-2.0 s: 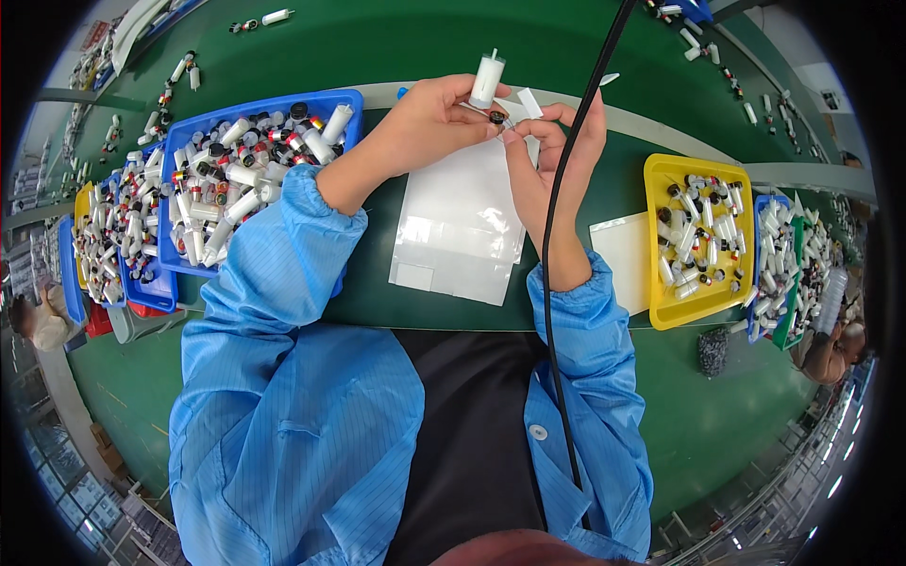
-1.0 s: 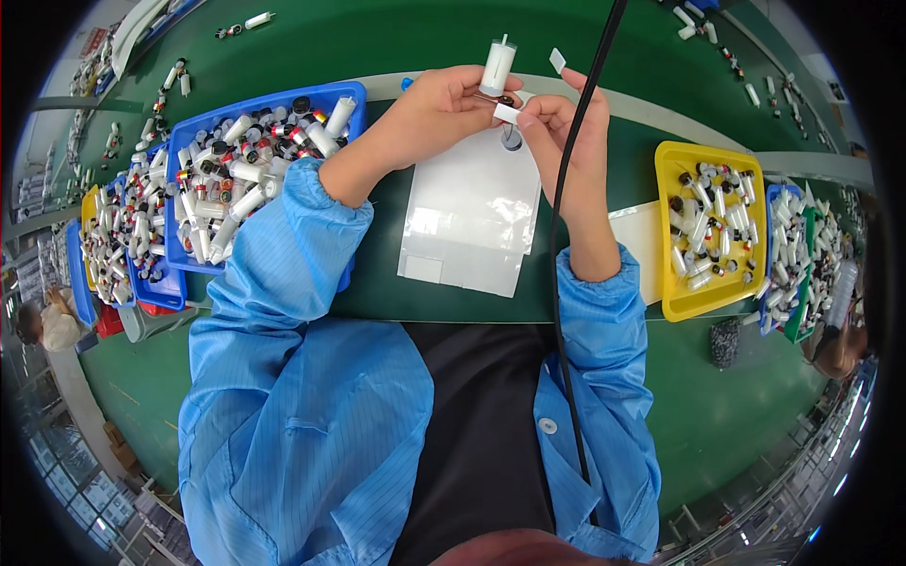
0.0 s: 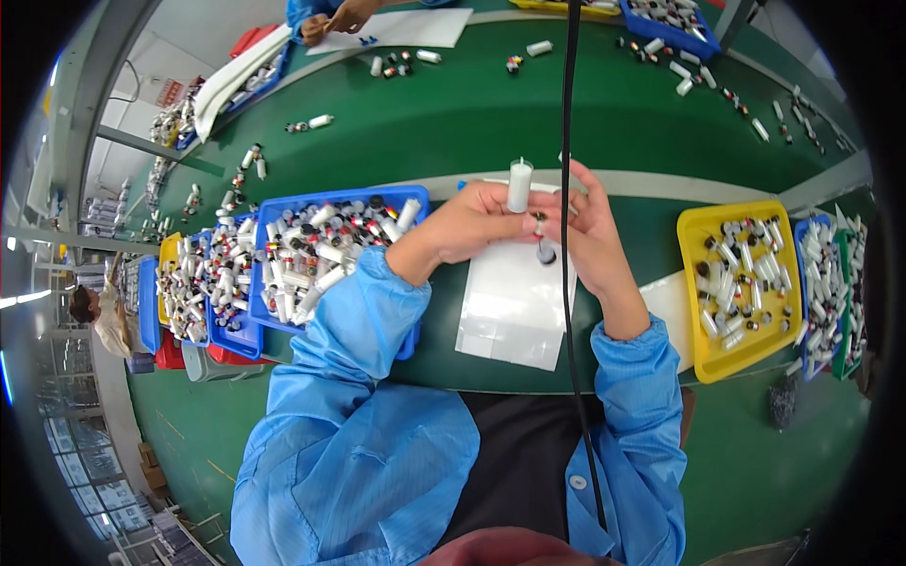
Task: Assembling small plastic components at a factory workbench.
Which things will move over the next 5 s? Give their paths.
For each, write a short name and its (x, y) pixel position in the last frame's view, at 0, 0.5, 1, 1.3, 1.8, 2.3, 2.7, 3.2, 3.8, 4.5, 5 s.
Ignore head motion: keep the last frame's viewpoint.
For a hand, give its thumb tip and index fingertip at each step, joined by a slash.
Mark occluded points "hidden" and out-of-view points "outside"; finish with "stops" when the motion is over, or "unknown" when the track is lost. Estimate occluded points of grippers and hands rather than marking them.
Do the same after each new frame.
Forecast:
white cylindrical component with wired caps: (520, 187) (445, 121) (427, 127) (412, 133) (373, 149) stops
white cylindrical component with wired caps: (539, 48) (539, 48) (530, 49) (547, 37) (520, 156) (507, 162) (507, 164) (518, 166) (526, 180) (522, 194) (473, 105)
small white sticker: (562, 157) (557, 187) (586, 174) (604, 166) (593, 168) (582, 170) (558, 183) (561, 199) (550, 203) (557, 209) hidden
left hand: (533, 225)/(551, 203) (448, 139)/(440, 112) (518, 58)/(498, 49) (521, 53)/(533, 68) (513, 166)/(548, 162) (538, 197)/(543, 164) (539, 196)/(543, 168) (542, 202)/(550, 178) (547, 206)/(557, 183) (555, 213)/(567, 187) (440, 122)/(434, 100)
right hand: (543, 226)/(567, 164) (562, 197)/(565, 195) (551, 203)/(560, 198) (556, 208)/(598, 187) (545, 215)/(583, 181) (556, 212)/(586, 183) (557, 217)/(568, 200) (569, 210)/(573, 202) (559, 200)/(558, 202) (569, 202)/(560, 190) (498, 333)/(495, 318)

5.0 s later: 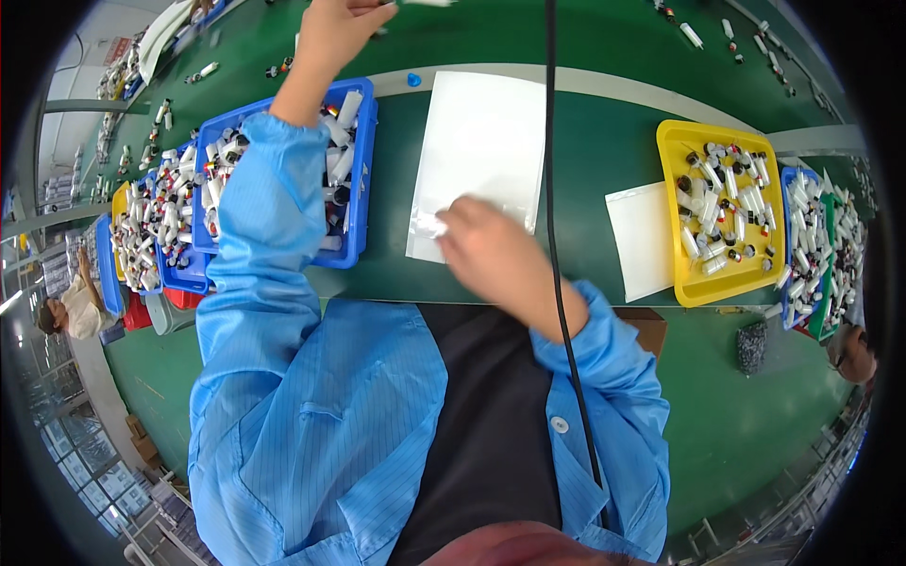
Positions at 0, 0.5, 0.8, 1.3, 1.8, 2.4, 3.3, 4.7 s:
white cylindrical component with wired caps: (429, 3) (351, 52) stops
white cylindrical component with wired caps: outside outside outside outside (475, 86) (463, 52) (478, 44) (501, 66)
small white sticker: hidden hidden hidden hidden (451, 299) (500, 82) (531, 92) (510, 112)
small white sticker: hidden hidden hidden hidden hidden (534, 53) (576, 58) (556, 84)
left hand: (389, 15)/outside (530, 6)/outside outside outside (468, 57)/(489, 91) (447, 42)/(491, 53) (497, 93)/(518, 70) (506, 112)/(535, 90)
right hand: (452, 235)/(449, 218) (442, 271)/(445, 262) (443, 258)/(446, 249) (443, 268)/(445, 258) (468, 313)/(459, 306) (480, 131)/(519, 64) (535, 110)/(578, 73) (517, 109)/(564, 90)

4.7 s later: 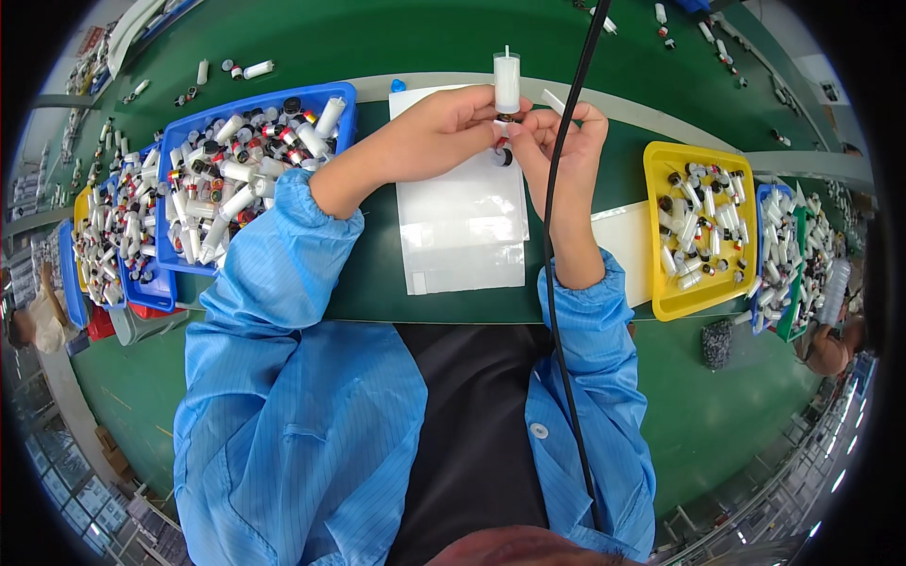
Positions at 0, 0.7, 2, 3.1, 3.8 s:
white cylindrical component with wired caps: (507, 83) (446, 13) (234, 33) stops
white cylindrical component with wired caps: outside outside (430, 73) (463, 70) (479, 92)
small white sticker: (553, 102) (541, 92) (493, 100) (528, 114) (510, 119)
left hand: (500, 129)/(531, 107) (394, 24)/outside (425, 36)/(453, 73) (494, 108)/(512, 83) (505, 126)/(522, 102)
right hand: (510, 126)/(560, 108) (538, 109)/(548, 101) (448, 168)/(498, 114) (534, 128)/(538, 118) (519, 117)/(524, 120)

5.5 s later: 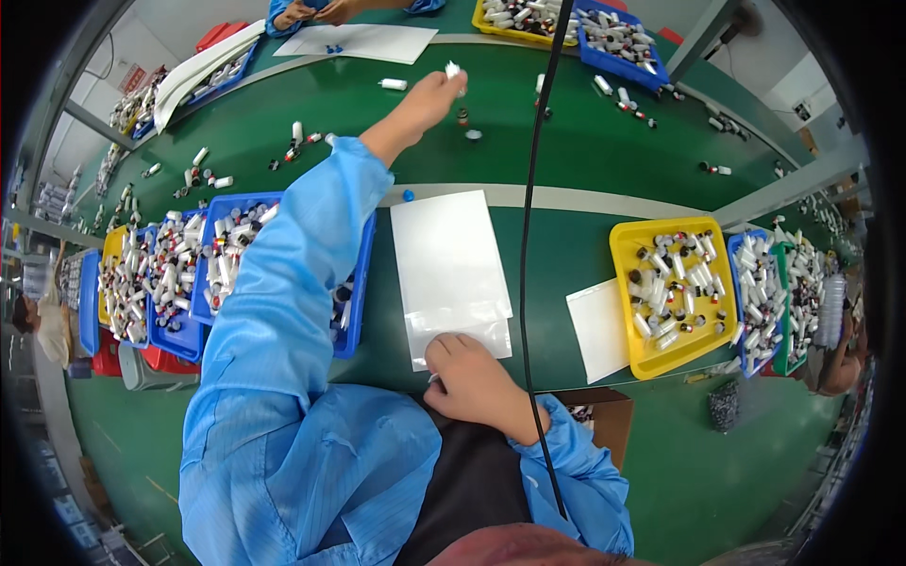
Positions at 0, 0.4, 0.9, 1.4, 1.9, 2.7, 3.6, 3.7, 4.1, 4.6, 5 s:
white cylindrical component with wired caps: (454, 75) (430, 177) (460, 184) (459, 178) (460, 188) (467, 198) (463, 202) (462, 145) (351, 134) stops
white glossy sticker sheets: (450, 276) (450, 276) (450, 276) (450, 276) (450, 276) (450, 276) (450, 276) (450, 276) (464, 279) (466, 248) (480, 294)
small white sticker: hidden (481, 207) (514, 206) (508, 211) (509, 215) (488, 226) hidden hidden hidden hidden hidden
left hand: (461, 83)/(460, 93) (424, 151)/(446, 180) (479, 238)/(498, 207) (480, 216)/(489, 189) (480, 221)/(496, 204) (483, 228)/(499, 207) (467, 197)/(481, 179) (430, 147)/(436, 126) (449, 176)/(447, 154) (474, 198)/(500, 198) (476, 231)/(470, 221)
right hand: (433, 378)/(435, 361) (450, 267)/(482, 225) (491, 237)/(517, 215) (484, 241)/(513, 217) (516, 221)/(516, 217) (500, 221)/(498, 223) (495, 222)/(488, 205) (484, 227)/(502, 204) (482, 229)/(498, 210) (523, 234)/(564, 199) (522, 239)/(524, 229)

